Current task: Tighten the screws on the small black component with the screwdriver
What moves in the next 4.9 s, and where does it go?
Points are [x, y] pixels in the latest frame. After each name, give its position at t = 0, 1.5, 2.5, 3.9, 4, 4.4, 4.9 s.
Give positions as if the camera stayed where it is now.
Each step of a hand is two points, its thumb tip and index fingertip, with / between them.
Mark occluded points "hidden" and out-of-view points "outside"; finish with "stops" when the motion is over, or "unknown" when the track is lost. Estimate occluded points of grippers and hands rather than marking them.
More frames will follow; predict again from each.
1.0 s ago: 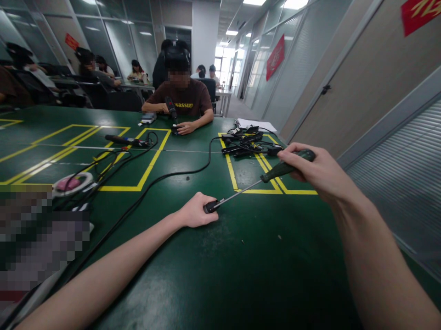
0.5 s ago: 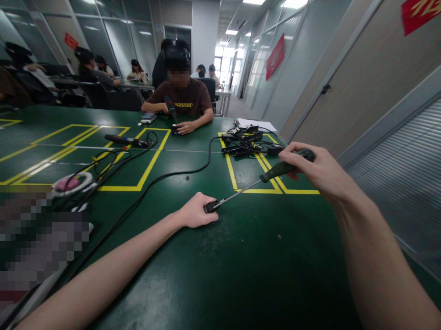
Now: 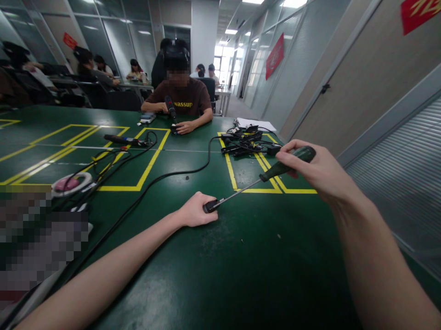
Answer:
green-handled screwdriver: [274, 171] [265, 167] [243, 169] [254, 173] stops
small black component: [210, 206] [217, 213] [216, 217] [218, 221] [219, 222] stops
left hand: [215, 215]/[206, 215] [228, 226]/[217, 218] [227, 232]/[217, 223] [229, 243]/[217, 227] [229, 245]/[217, 229] [229, 250]/[218, 230] [230, 248]/[218, 229]
right hand: [272, 156]/[282, 161] [263, 161]/[278, 137] [231, 187]/[227, 167] [241, 188]/[231, 163] [240, 188]/[232, 167] [238, 187]/[233, 177] [236, 189]/[239, 179]

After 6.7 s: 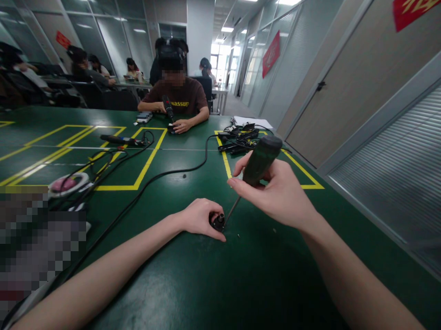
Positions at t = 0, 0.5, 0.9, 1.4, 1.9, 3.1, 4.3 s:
small black component: [218, 221] [218, 221] [217, 221] [217, 221] [218, 221] [216, 218] [215, 211]
left hand: [226, 243]/[215, 226] [226, 243]/[216, 226] [227, 243]/[216, 226] [226, 243]/[215, 226] [226, 243]/[216, 225] [225, 236]/[216, 224] [223, 230]/[224, 214]

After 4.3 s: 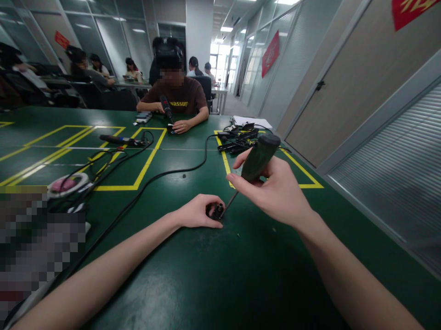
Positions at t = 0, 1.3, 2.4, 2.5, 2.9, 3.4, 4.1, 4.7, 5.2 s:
left hand: [223, 230]/[223, 213] [216, 214]/[220, 212] [215, 225]/[220, 213] [216, 224]/[218, 214] [213, 225]/[207, 215] [212, 225]/[213, 215] [213, 228]/[216, 215] stops

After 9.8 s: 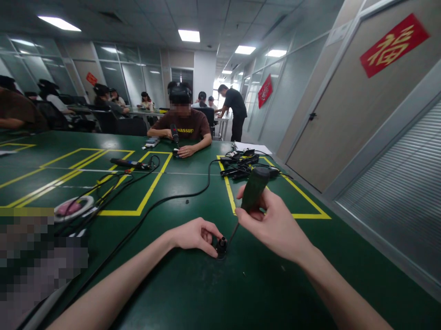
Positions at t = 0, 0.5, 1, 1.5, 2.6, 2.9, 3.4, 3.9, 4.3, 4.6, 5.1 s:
right hand: [234, 210]/[236, 203] [230, 208]/[233, 209] [230, 205]/[240, 215] [233, 207]/[240, 213] [231, 206]/[239, 214] [235, 210]/[237, 207] [233, 209]/[236, 212] [231, 210]/[236, 212] [231, 208]/[238, 210] [229, 210]/[236, 209] [228, 214]/[238, 213]

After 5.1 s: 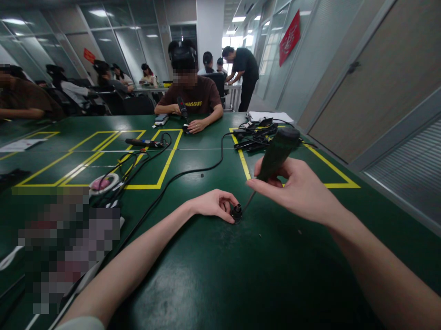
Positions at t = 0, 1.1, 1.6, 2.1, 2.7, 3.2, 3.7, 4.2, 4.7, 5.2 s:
right hand: [246, 182]/[256, 181] [248, 177]/[255, 184] [247, 179]/[254, 182] [247, 178]/[253, 183] [248, 177]/[253, 180] [248, 179]/[253, 182] [256, 183]/[254, 178] [250, 182]/[251, 175] [244, 178]/[253, 183] [247, 177]/[253, 180]

